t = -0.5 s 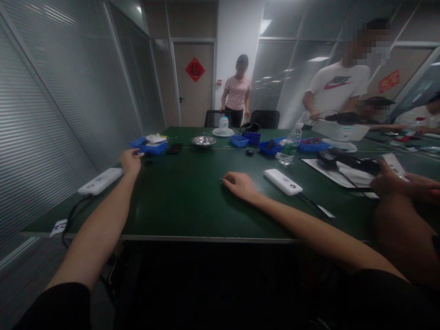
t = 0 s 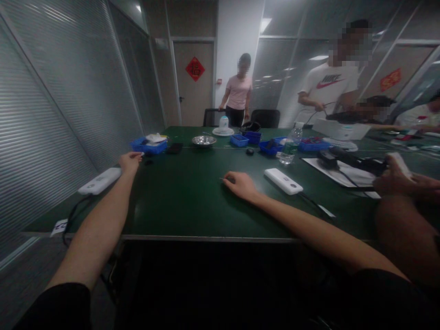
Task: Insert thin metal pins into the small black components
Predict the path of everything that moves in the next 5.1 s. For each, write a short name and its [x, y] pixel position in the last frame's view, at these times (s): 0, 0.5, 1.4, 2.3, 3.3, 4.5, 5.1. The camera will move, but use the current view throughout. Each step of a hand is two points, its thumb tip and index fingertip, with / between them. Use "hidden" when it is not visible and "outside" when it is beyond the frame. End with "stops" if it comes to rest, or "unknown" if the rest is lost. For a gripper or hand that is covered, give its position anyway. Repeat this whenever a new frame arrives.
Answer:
small black component: [149, 162] [149, 162] [149, 162] [149, 162] [148, 162] [193, 165] [214, 180]

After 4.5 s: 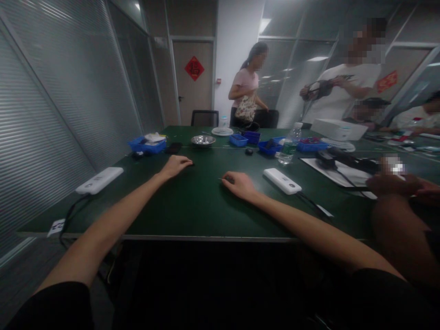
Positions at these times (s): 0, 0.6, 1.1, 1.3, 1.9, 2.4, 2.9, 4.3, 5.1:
small black component: [192, 165] [213, 180] [214, 181] [215, 181] [213, 180] [214, 182] [214, 181] [215, 179] [154, 160]
left hand: [192, 164]/[194, 164] [213, 181]/[214, 178] [213, 182]/[216, 179] [213, 183]/[217, 180] [212, 182]/[217, 173] [212, 182]/[215, 179] [211, 182]/[216, 180] [213, 180]/[219, 179] [152, 163]/[155, 159]

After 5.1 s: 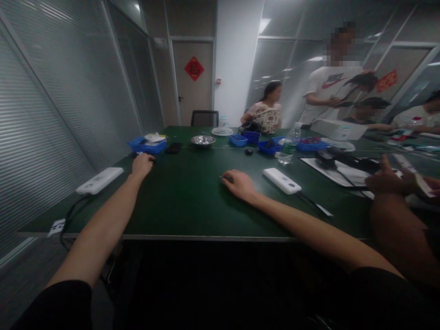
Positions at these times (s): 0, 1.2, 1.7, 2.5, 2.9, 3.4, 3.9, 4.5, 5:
small black component: hidden hidden hidden [152, 163] [153, 162] [176, 164] [211, 180] [213, 180] [215, 179]
left hand: [153, 163]/[155, 159] [152, 161]/[152, 159] [150, 162]/[153, 158] [153, 161]/[152, 160] [153, 161]/[153, 160] [174, 163]/[175, 163] [209, 180]/[212, 178] [211, 181]/[214, 179] [213, 183]/[220, 174]

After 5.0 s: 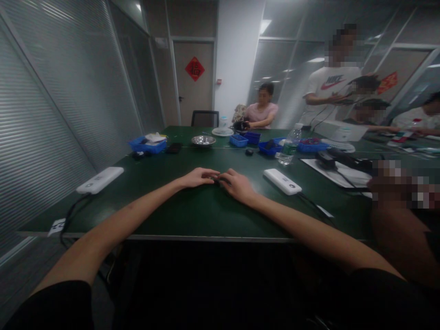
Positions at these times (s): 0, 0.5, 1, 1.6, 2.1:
small black component: [216, 180] [217, 182] [208, 175] [152, 162] hidden
left hand: [214, 183]/[220, 174] [215, 183]/[218, 182] [206, 175]/[210, 173] [151, 163]/[153, 160] [152, 161]/[157, 159]

